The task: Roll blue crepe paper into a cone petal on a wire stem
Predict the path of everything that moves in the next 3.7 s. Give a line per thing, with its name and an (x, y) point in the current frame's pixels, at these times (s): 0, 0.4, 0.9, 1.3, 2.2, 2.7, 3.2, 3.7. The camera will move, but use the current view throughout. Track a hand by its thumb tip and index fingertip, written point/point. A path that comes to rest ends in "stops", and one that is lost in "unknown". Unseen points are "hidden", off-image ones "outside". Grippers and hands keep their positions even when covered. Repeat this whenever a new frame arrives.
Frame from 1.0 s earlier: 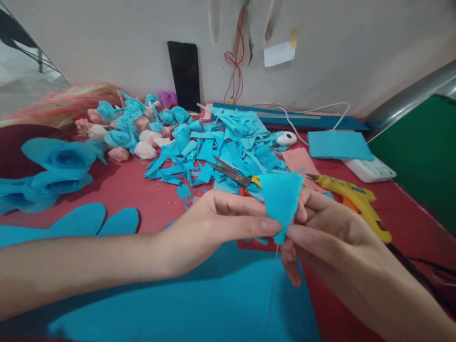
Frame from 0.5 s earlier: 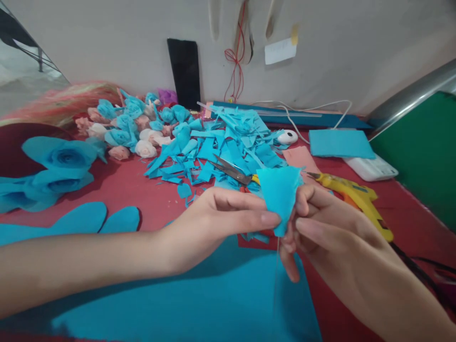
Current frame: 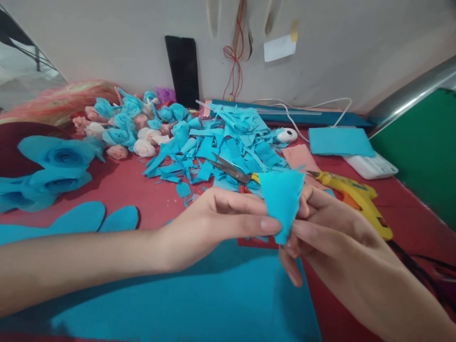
blue crepe paper cone on wire stem: (283, 199) (283, 200) (282, 200) (282, 199) (278, 194) (265, 165) (242, 119) (247, 129)
left hand: (281, 226)/(289, 245) (281, 228)/(288, 243) (280, 227)/(280, 244) (279, 229)/(277, 249) (280, 220)/(270, 243) (268, 193)/(252, 215) (257, 148)/(210, 188) (255, 163)/(255, 183)
right hand: (288, 221)/(305, 230) (284, 222)/(304, 228) (294, 216)/(307, 229) (278, 223)/(298, 228) (277, 230)/(297, 221) (291, 195)/(289, 208) (267, 178)/(263, 174) (263, 182)/(263, 186)

